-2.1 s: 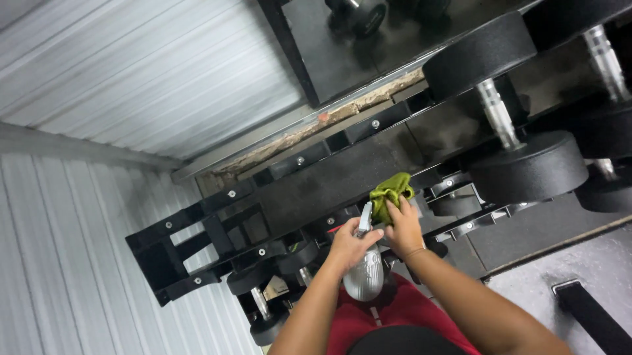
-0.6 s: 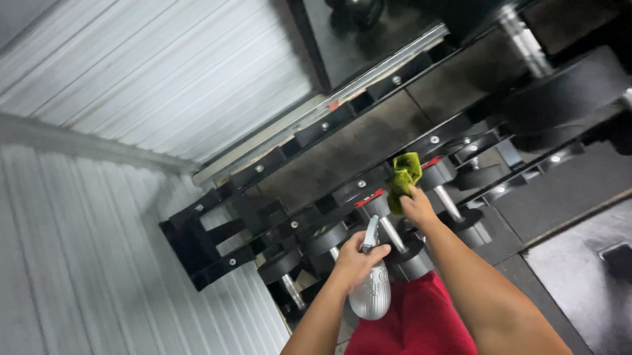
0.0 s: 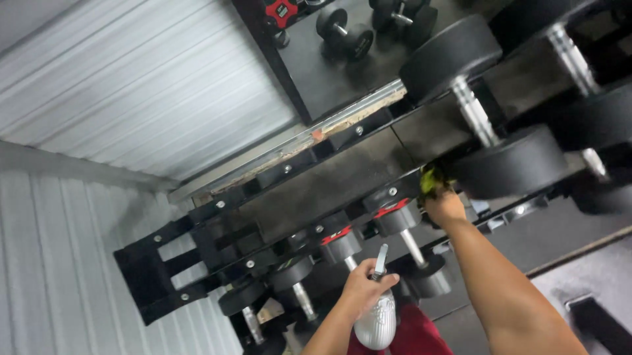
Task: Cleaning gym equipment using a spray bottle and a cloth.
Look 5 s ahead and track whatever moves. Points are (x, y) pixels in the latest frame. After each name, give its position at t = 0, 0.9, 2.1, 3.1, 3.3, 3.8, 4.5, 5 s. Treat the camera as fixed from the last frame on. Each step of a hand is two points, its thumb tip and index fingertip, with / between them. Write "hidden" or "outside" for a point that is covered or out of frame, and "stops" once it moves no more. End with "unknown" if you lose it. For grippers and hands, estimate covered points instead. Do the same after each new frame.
clear spray bottle: (376, 310) (363, 316) outside outside outside outside outside outside
green cloth: (433, 186) (365, 234) (308, 243) (267, 262) (246, 275) (217, 256) (297, 224) (207, 287)
left hand: (397, 278)/(386, 270) (366, 278)/(354, 270) (257, 333)/(256, 317) (239, 339)/(241, 323) (231, 346)/(234, 329) (231, 342)/(233, 333) (261, 328)/(262, 318) (233, 341)/(237, 334)
right hand: (427, 195)/(434, 182) (374, 250)/(366, 229) (305, 260)/(309, 241) (254, 284)/(265, 249) (245, 292)/(247, 264) (225, 272)/(220, 259) (305, 233)/(301, 222) (222, 304)/(210, 277)

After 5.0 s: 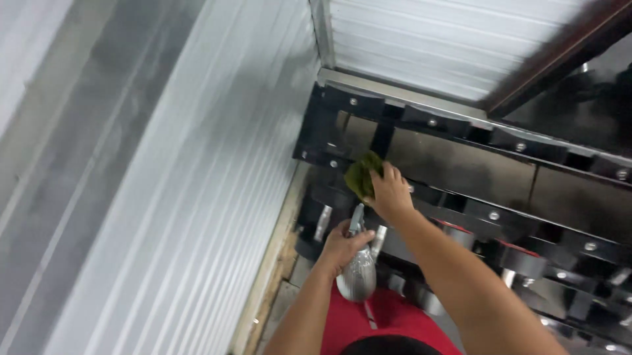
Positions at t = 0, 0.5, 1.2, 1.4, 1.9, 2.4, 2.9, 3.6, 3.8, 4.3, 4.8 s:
clear spray bottle: (357, 265) (290, 237) (303, 230) (323, 233) (354, 241) (441, 258) (522, 284) (481, 282) (459, 282) (431, 289) (502, 322)
green cloth: (363, 175) (330, 164) (385, 181) (400, 186) (476, 214) (612, 249) (588, 265) (544, 256) (490, 240) (495, 277) outside
left hand: (371, 234)/(363, 229) (306, 207)/(304, 206) (325, 206)/(322, 201) (350, 212)/(347, 208) (389, 230)/(386, 222) (483, 254)/(475, 241) (567, 282)/(551, 269) (520, 275)/(505, 263) (496, 272)/(485, 259) (472, 285)/(465, 274) (561, 335)/(547, 314)
right hand: (364, 197)/(372, 169) (337, 180)/(338, 161) (377, 200)/(375, 184) (390, 202)/(394, 183) (475, 234)/(485, 221) (577, 243)/(616, 254) (604, 279)/(609, 274) (549, 258)/(553, 249) (494, 242)/(497, 235) (492, 282)/(513, 277) outside

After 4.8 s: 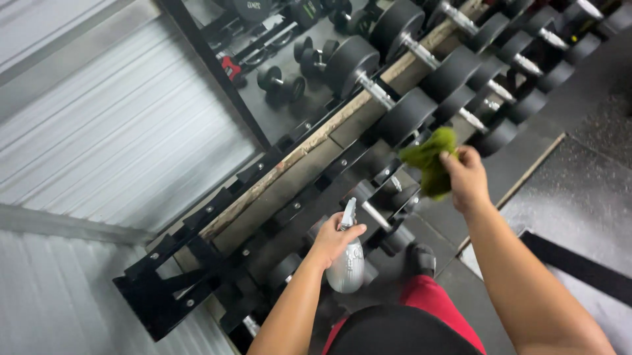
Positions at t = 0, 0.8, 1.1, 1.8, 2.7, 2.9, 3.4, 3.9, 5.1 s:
clear spray bottle: (346, 257) (418, 197) (413, 188) (379, 180) (382, 142) (373, 152) (343, 141) (356, 148) (365, 100)
green cloth: (432, 161) (402, 95) (415, 102) (391, 126) (333, 68) (333, 73) (384, 65) (369, 110) (397, 67)
left hand: (363, 228)/(355, 224) (413, 177)/(399, 179) (412, 168)/(397, 171) (386, 157)/(374, 157) (375, 124)/(362, 126) (361, 137)/(350, 140) (333, 133)/(313, 135) (353, 145)/(327, 139) (374, 103)/(356, 103)
right hand: (443, 155)/(446, 152) (404, 108)/(405, 93) (419, 96)/(418, 105) (413, 127)/(404, 113) (341, 81)/(335, 61) (341, 81)/(337, 64) (388, 67)/(384, 63) (377, 112)/(373, 105) (404, 66)/(399, 62)

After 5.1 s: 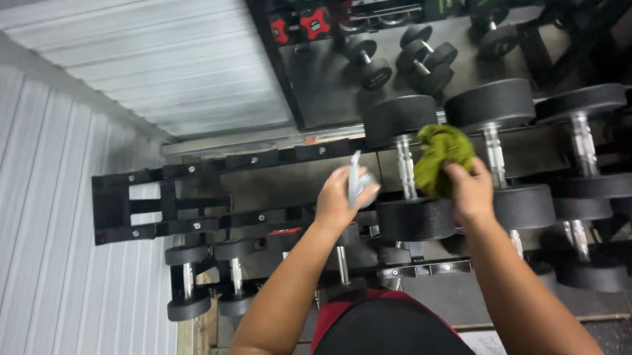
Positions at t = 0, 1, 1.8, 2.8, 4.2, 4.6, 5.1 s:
clear spray bottle: (360, 185) (453, 171) (445, 166) stops
green cloth: (442, 159) (519, 185) (501, 176) (422, 252) (439, 195) (452, 151) (461, 215)
left hand: (376, 189)/(362, 173) (451, 183)/(452, 157) (441, 178)/(433, 166) (445, 238)/(453, 223) (366, 176)/(368, 165) (382, 187)/(395, 176) (364, 172)/(369, 168)
right hand: (449, 165)/(449, 154) (526, 189)/(529, 177) (508, 180)/(510, 167) (433, 260)/(454, 200) (510, 146)/(505, 141) (585, 143)/(576, 135) (558, 153)/(549, 145)

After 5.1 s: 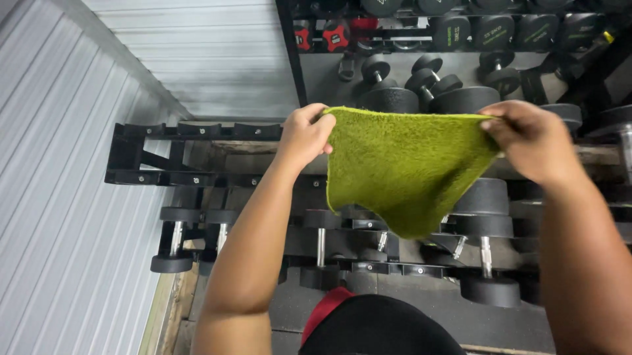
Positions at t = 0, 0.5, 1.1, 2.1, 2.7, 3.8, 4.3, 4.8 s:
clear spray bottle: (420, 158) (420, 158) (420, 158) (420, 158) (420, 158) (420, 158) (417, 157) (424, 124)
green cloth: (407, 166) (391, 189) (379, 196) (396, 181) (383, 180) (470, 175) (492, 149) (441, 140)
left hand: (331, 115)/(337, 116) (339, 178)/(342, 171) (375, 207)/(381, 219) (373, 186)/(376, 176) (375, 174)/(367, 162) (429, 176)/(416, 127) (423, 163)/(417, 130) (434, 127)/(419, 82)
right hand: (488, 121)/(483, 116) (459, 189)/(452, 179) (395, 177)/(394, 166) (434, 201)/(432, 187) (393, 193)/(377, 170) (477, 182)/(475, 166) (507, 146)/(501, 132) (450, 135)/(432, 132)

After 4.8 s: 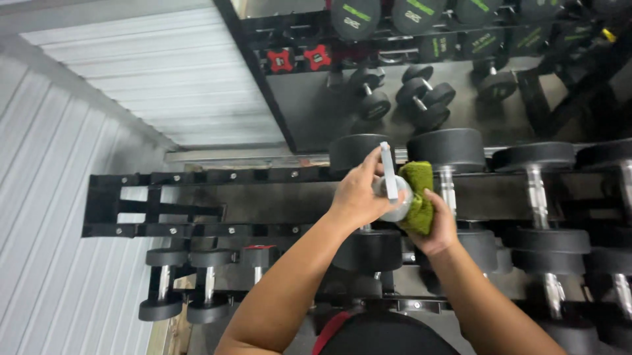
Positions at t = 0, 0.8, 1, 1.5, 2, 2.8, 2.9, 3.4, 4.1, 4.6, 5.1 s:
clear spray bottle: (391, 191) (315, 222) (324, 227) (328, 226) (320, 234) (307, 246) (305, 248) (310, 234) (314, 234) (307, 244) (311, 264)
green cloth: (418, 195) (396, 208) (380, 206) (377, 204) (361, 188) (380, 205) (354, 233) (373, 194) (388, 220) (361, 227) (370, 226)
left hand: (402, 195)/(382, 146) (338, 214)/(345, 190) (347, 224)/(348, 205) (352, 221)/(350, 211) (339, 228)/(340, 212) (328, 237)/(328, 216) (327, 236)/(326, 216) (334, 224)/(333, 205) (337, 224)/(336, 206) (329, 229)/(327, 211) (336, 253)/(334, 229)
right hand: (426, 192)/(408, 185) (404, 198)/(395, 203) (390, 198)/(382, 199) (384, 190)/(373, 192) (364, 201)/(361, 180) (357, 226)/(359, 225) (364, 229)/(357, 231) (359, 204)/(376, 193) (379, 225)/(381, 218) (378, 226)/(360, 220) (389, 229)/(374, 222)

